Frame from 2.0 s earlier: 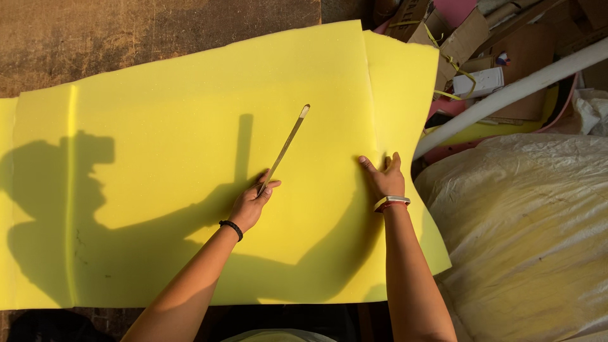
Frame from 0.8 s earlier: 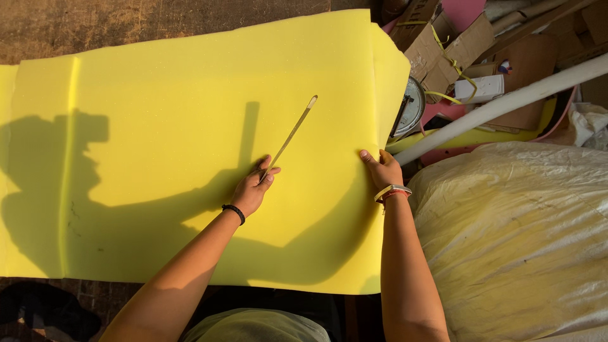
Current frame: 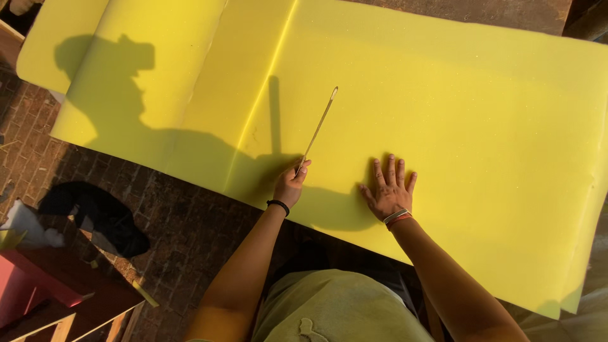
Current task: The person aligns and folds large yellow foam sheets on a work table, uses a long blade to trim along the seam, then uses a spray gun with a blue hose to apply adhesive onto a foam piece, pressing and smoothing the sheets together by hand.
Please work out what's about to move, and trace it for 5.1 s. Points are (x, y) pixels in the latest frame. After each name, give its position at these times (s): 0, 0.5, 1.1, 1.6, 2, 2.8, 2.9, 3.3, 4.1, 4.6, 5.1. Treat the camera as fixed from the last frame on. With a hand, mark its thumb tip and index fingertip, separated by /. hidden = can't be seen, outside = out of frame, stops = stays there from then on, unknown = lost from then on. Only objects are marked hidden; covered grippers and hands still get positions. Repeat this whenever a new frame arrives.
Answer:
large yellow foam sheet: (351, 128) (351, 128) (351, 128) (351, 128) (351, 128) (402, 155) (397, 151) (383, 148) (310, 95) (272, 77) (75, 8)
long flat metal blade: (317, 130) (326, 142) (349, 106) (328, 99) (329, 101) (335, 95) (331, 98) (331, 99) (272, 105) (313, 103) hidden
left hand: (309, 163)/(313, 158) (309, 180)/(317, 177) (328, 142)/(333, 139) (317, 138)/(324, 137) (312, 139)/(314, 132) (312, 130)/(314, 123) (310, 130)/(311, 122) (313, 133)/(312, 126) (268, 170)/(263, 154) (222, 165)/(230, 148) outside
right hand: (362, 186)/(377, 157) (369, 228)/(378, 202) (375, 176)/(396, 154) (443, 93)/(464, 81) (500, 201)/(539, 202) (536, 313)/(533, 319) (521, 290)/(514, 292) (512, 280)/(509, 286) (262, 136)/(267, 131) (273, 110)/(295, 109) outside

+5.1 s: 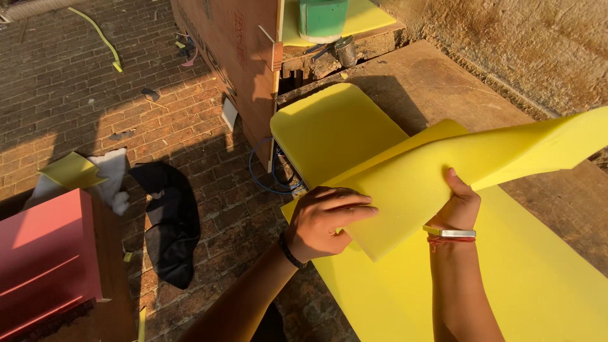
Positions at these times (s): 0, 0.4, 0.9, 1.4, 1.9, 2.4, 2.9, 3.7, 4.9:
large yellow foam sheet: (465, 219) (361, 153) (365, 148) (346, 156) stops
left hand: (344, 222)/(368, 210) (236, 116)/(240, 102) (242, 134)/(238, 127) (275, 134)/(281, 123) (313, 114)/(321, 126) (343, 99)/(351, 99) (329, 115)/(336, 112) (351, 114)/(358, 105) (289, 131)/(304, 127)
right hand: (450, 169)/(443, 156) (338, 87)/(327, 84) (316, 145)/(337, 135) (297, 131)/(313, 123) (297, 176)/(319, 175) (291, 170)/(318, 175) (287, 170)/(317, 175) (338, 131)/(360, 133) (297, 148)/(316, 142)

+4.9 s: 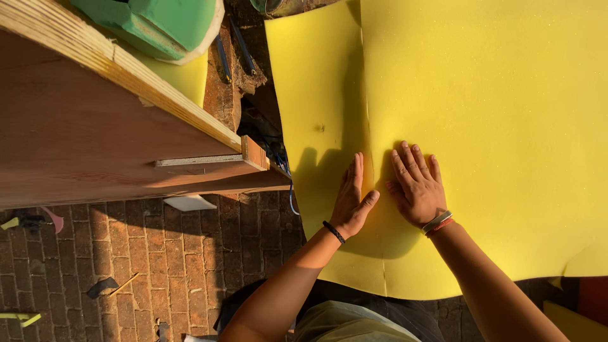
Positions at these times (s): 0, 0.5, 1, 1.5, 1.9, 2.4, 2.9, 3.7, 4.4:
large yellow foam sheet: (465, 138) (492, 157) outside outside outside outside outside outside hidden
long flat metal blade: hidden hidden outside outside outside outside outside outside (574, 93)
left hand: (375, 188)/(354, 151) (313, 229)/(291, 224) (439, 231)/(435, 212) outside outside outside outside outside (566, 220)/(535, 193)
right hand: (386, 181)/(393, 147) (420, 247)/(422, 221) (557, 283)/(568, 265) (551, 253)/(520, 244) outside outside outside outside outside

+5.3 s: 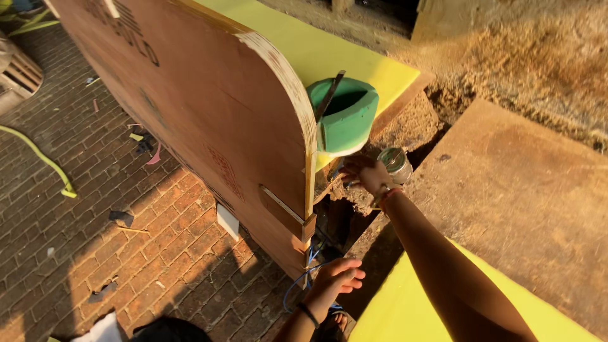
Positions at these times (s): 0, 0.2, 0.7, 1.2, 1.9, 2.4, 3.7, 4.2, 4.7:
metal spray gun with cup: (395, 165) (395, 165) (408, 174) (427, 176) (592, 319) (522, 326) outside outside outside
blue air hose: (290, 294) (290, 294) (306, 290) (370, 273) outside outside outside outside outside
left hand: (353, 267)/(358, 263) (377, 237)/(372, 223) (429, 187)/(390, 145) (443, 203)/(385, 130) outside outside outside outside outside
right hand: (350, 162)/(347, 158) (394, 210)/(391, 205) (432, 278)/(430, 271) (357, 258)/(409, 235) (516, 330)/(520, 322) outside outside outside outside

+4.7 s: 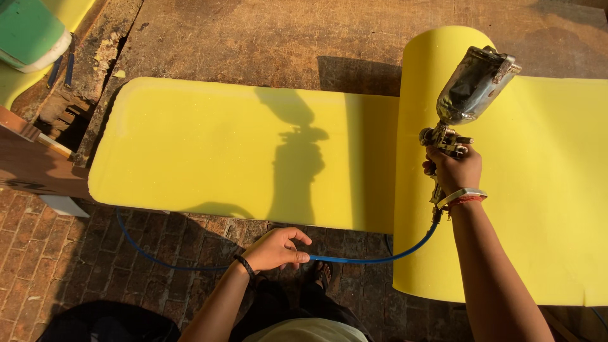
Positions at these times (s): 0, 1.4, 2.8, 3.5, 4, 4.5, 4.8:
metal spray gun with cup: (460, 109) (255, 178) (168, 140) (160, 179) (176, 133) (220, 188) (239, 183)
blue air hose: (323, 258) (165, 316) (103, 251) (97, 267) (117, 243) (131, 261) (139, 255)
left hand: (307, 257)/(308, 245) (144, 316)/(153, 290) (85, 241)/(103, 225) (86, 251)/(104, 238) (99, 235)/(111, 224) (120, 248)/(133, 236) (123, 247)/(134, 239)
right hand: (430, 147)/(432, 144) (242, 219)/(249, 207) (158, 177)/(171, 159) (138, 221)/(159, 201) (153, 175)/(173, 157) (189, 223)/(208, 207) (206, 209)/(226, 196)

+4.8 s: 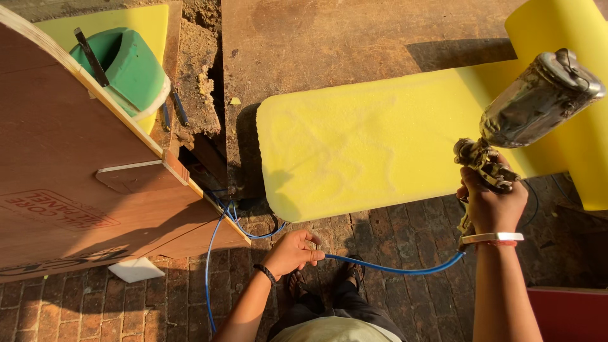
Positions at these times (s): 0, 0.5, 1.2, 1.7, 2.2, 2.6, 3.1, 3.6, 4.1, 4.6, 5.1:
metal spray gun with cup: (513, 129) (536, 135) (571, 130) outside outside outside (567, 141) (481, 140) (435, 139) (381, 159) (460, 126)
blue air hose: (340, 258) (362, 258) (395, 257) (439, 243) (433, 235) (453, 249) (415, 250) (360, 255) (294, 249) (287, 257) (302, 238)
left hand: (324, 255)/(321, 247) (351, 253)/(347, 243) (378, 257)/(371, 256) (423, 242)/(412, 235) (419, 236)/(409, 233) (436, 244)/(424, 236) (397, 244)/(384, 236) (341, 254)/(332, 245) (276, 248)/(272, 243) (270, 253)/(266, 245) (285, 238)/(280, 233)
right hand: (462, 170)/(474, 154) (492, 176)/(499, 161) (545, 171)/(544, 154) (604, 172)/outside outside outside (548, 182)/(546, 164) (470, 184)/(471, 167) (409, 185)/(412, 170) (373, 208)/(377, 183) (427, 175)/(434, 157)

